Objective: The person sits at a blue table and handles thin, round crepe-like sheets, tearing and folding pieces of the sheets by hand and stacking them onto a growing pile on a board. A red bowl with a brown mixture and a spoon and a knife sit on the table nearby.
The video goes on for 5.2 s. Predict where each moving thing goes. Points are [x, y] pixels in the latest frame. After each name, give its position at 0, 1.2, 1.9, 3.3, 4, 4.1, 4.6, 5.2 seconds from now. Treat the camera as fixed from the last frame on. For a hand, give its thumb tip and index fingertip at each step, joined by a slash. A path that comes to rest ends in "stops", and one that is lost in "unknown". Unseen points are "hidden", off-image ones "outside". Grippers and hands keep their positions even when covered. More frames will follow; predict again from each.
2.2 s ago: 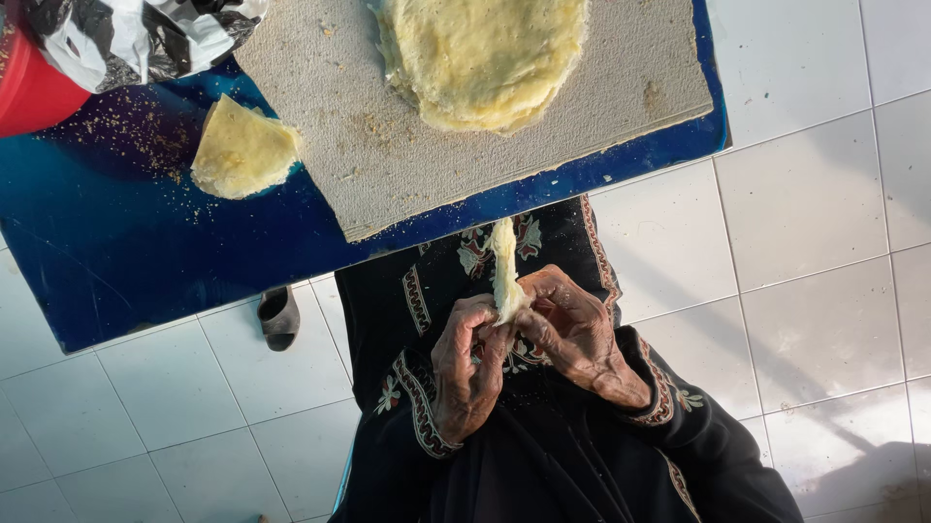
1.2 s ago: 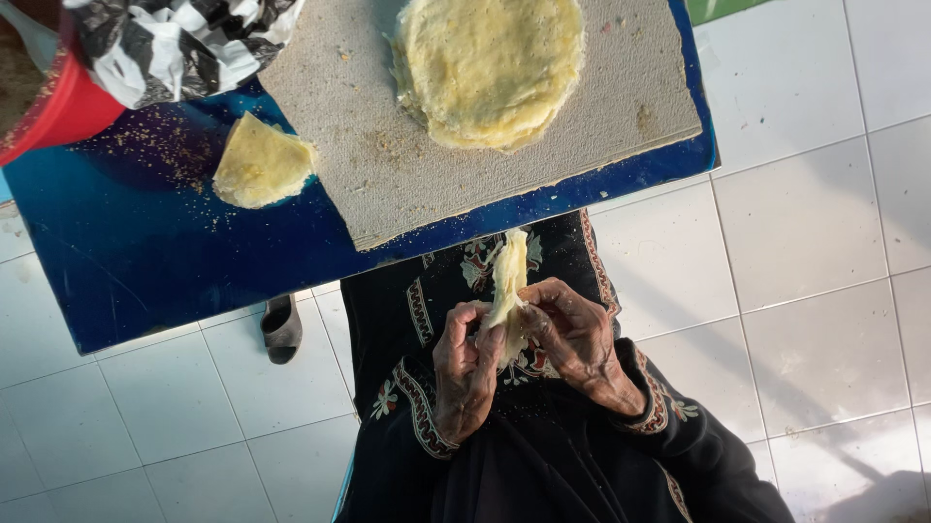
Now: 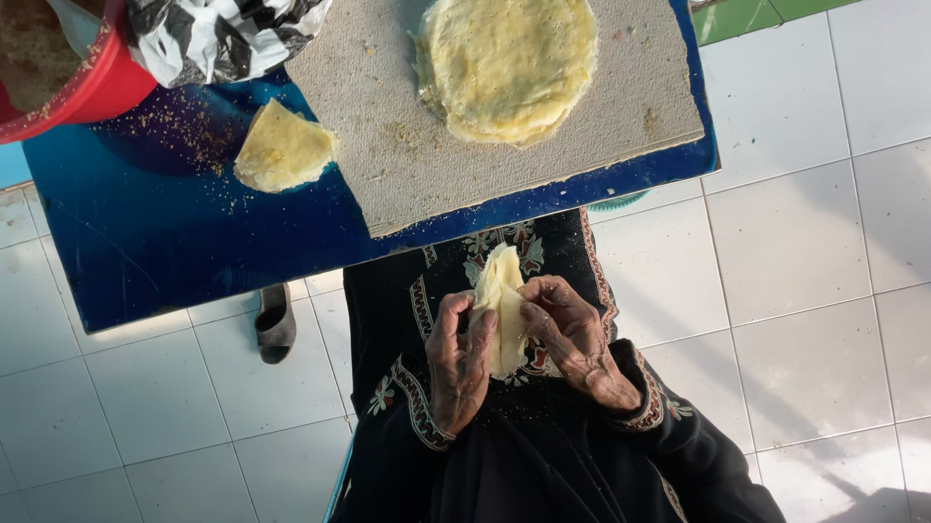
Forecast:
small bunch of round crepe sheets: [499, 305] [494, 300] [452, 318] [421, 303] [417, 304] [425, 308] [498, 319] [495, 300]
thin round crepe sheet: hidden hidden [515, 314] [509, 3] [505, 48] [510, 59] stops
left hand: [490, 313]/[485, 302] [515, 336]/[479, 304] [440, 314]/[434, 301] [384, 282]/[391, 269] [387, 285]/[394, 269] [407, 293]/[411, 271] [441, 328]/[456, 296] [477, 311]/[491, 296]
right hand: [528, 309]/[519, 298] [518, 316]/[509, 303] [541, 307]/[526, 302] outside [513, 159]/[499, 110] [536, 232]/[529, 193] [544, 308]/[526, 288] [518, 329]/[523, 304]

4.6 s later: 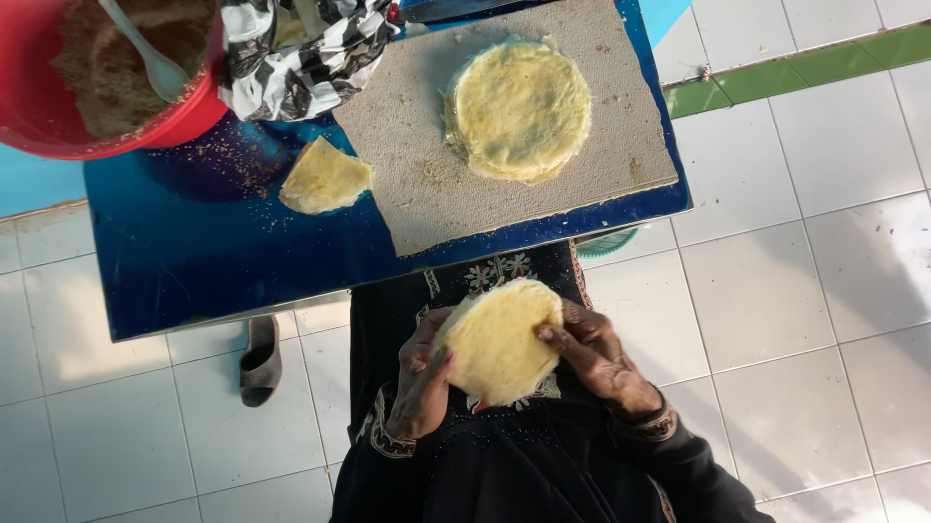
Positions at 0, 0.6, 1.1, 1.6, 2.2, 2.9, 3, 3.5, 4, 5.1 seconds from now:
small bunch of round crepe sheets: [502, 341] [501, 322] [502, 321] [506, 321] [500, 323] [507, 341] [507, 343] [513, 346] [507, 343] [487, 340]
left hand: [452, 345]/[464, 318] [483, 333]/[495, 320] [498, 350]/[498, 326] [511, 359]/[501, 324] [493, 350]/[489, 324] [520, 366]/[491, 321] [509, 354]/[487, 317] [513, 361]/[492, 322] [511, 349]/[490, 319] [480, 350]/[479, 323]
right hand: [544, 332]/[526, 315] [524, 346]/[528, 323] [525, 366]/[521, 342] [526, 354]/[524, 342] [522, 373]/[521, 354] [537, 352]/[520, 351] [535, 349]/[518, 347] [536, 347]/[525, 339] [532, 348]/[523, 335] [540, 337]/[530, 334]

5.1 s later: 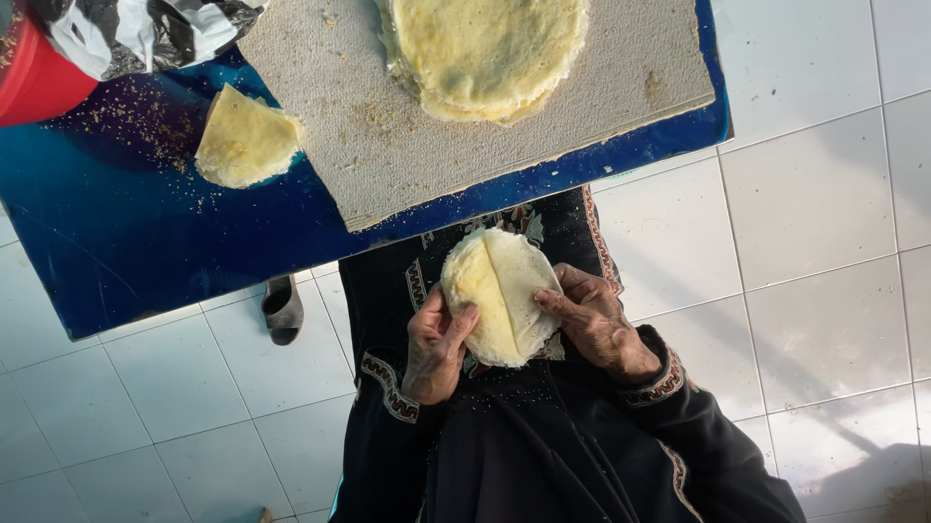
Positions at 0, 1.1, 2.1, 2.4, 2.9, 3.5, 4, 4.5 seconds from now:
small bunch of round crepe sheets: [482, 298] [453, 293] [449, 275] [451, 278] [454, 272] [492, 283] [497, 301] [490, 282]
thin round crepe sheet: [525, 292] [549, 296] outside outside [474, 8] [492, 22] [488, 28] [484, 22]
left hand: [474, 311]/[474, 278] [418, 304]/[428, 273] [411, 277]/[423, 251] [414, 276]/[428, 251] [417, 273]/[430, 250] [460, 248]/[475, 233] [465, 260]/[484, 251] [456, 268]/[472, 253]
right hand: [540, 293]/[531, 288] [595, 279]/[581, 266] outside [504, 26]/[479, 3] [478, 119]/[480, 59] [565, 65]/outside [570, 68]/[583, 0] [558, 65]/outside

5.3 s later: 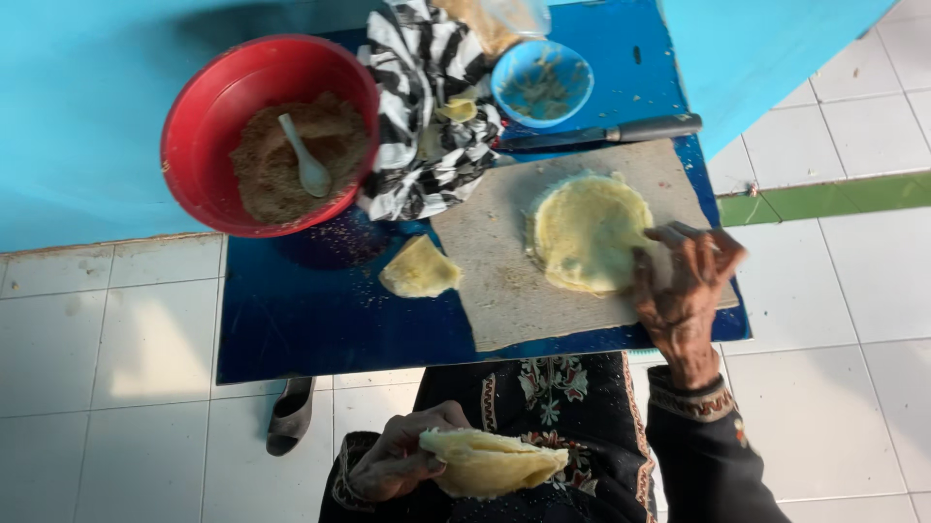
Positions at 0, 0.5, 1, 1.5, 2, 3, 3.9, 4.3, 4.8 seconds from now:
small bunch of round crepe sheets: [492, 462] [482, 334] [520, 327] [500, 333] [503, 334] [512, 351] [525, 351] [507, 355] [516, 366]
left hand: [440, 459]/[458, 446] [441, 329]/[467, 299] [464, 320]/[485, 328] [482, 370]/[490, 348] [508, 401]/[493, 356] [528, 427]/[494, 374] [505, 401]/[501, 378] [494, 382]/[473, 361] [505, 394]/[491, 376]
right hand: [637, 248]/[642, 239] [526, 328]/[530, 279] [546, 309]/[570, 264] [492, 392]/[519, 353] [515, 394]/[522, 376] [521, 402]/[532, 381] [528, 407]/[535, 382] [518, 400]/[521, 383] [529, 396]/[529, 377]

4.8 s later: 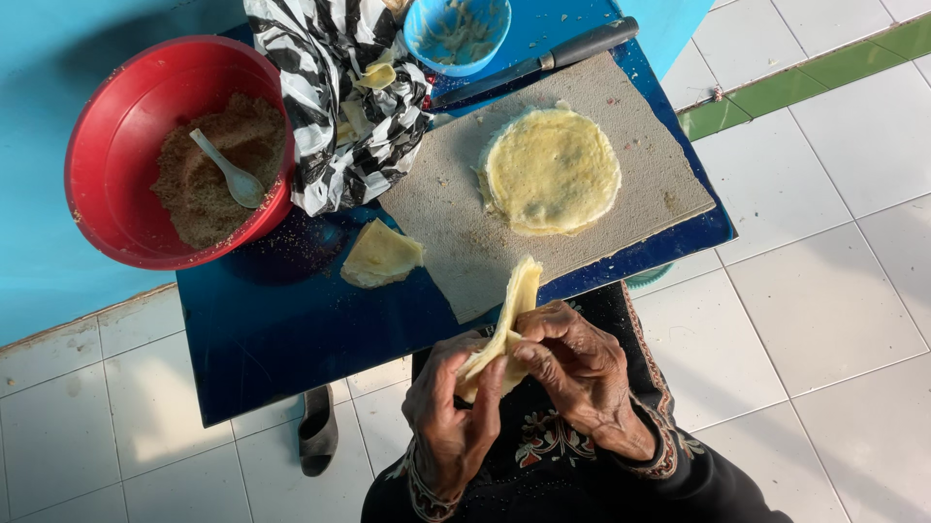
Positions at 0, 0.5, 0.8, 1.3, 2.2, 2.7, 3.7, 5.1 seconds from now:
small bunch of round crepe sheets: [503, 328] [491, 335] [493, 336] [493, 338] [486, 356] [498, 350] [469, 386] [418, 408]
thin round crepe sheet: hidden hidden hidden hidden hidden hidden [527, 381] [556, 356]
left hand: [499, 360]/[481, 345] [470, 341]/[463, 332] [484, 354]/[471, 345] [487, 341]/[475, 337] [480, 367]/[471, 356] [493, 365]/[484, 348] [444, 372]/[448, 367] [346, 399]/[371, 390]
right hand: [522, 355]/[519, 336] [527, 350]/[522, 333] [516, 370]/[512, 345] [519, 371]/[514, 345] [537, 369]/[523, 333] [519, 388]/[512, 363] [547, 363]/[530, 354] [619, 330]/[604, 328]

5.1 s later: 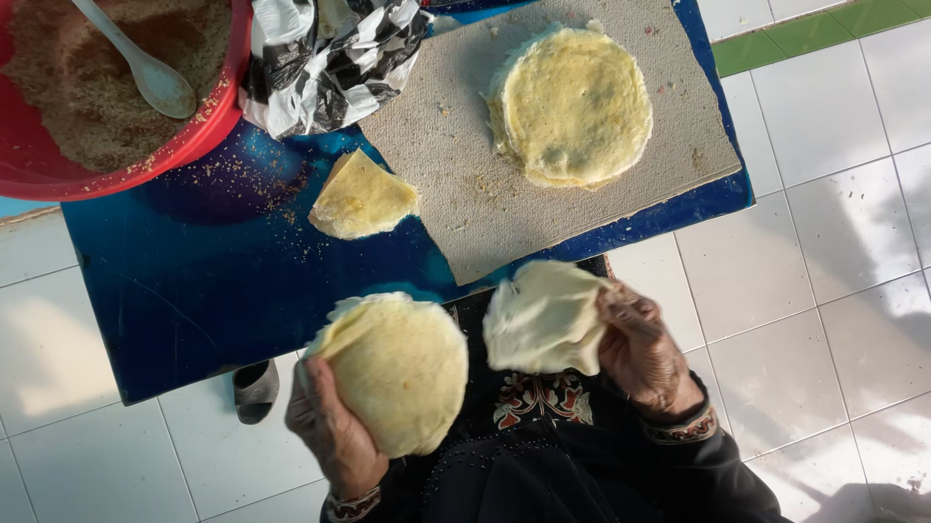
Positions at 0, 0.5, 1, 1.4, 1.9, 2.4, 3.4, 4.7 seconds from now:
small bunch of round crepe sheets: [396, 373] [391, 389] [394, 384] [403, 383] [455, 371] [527, 329] [513, 350] [512, 334]
thin round crepe sheet: [545, 318] [702, 208] [574, 78] [568, 104] [575, 106] stops
left hand: [311, 366]/[339, 353] [325, 369]/[335, 355] [341, 366]/[347, 359] [359, 367]/[360, 357] [399, 357]/[424, 350] [475, 353]/[473, 324] [509, 376]/[500, 365] [507, 384]/[485, 377]
right hand: [613, 293]/[596, 291] [805, 185]/[757, 185] [565, 148]/[567, 117] [554, 200]/[571, 144] [577, 260]/[570, 234] [556, 310]/[537, 283] [522, 387]/[525, 349] [525, 385]/[525, 358]

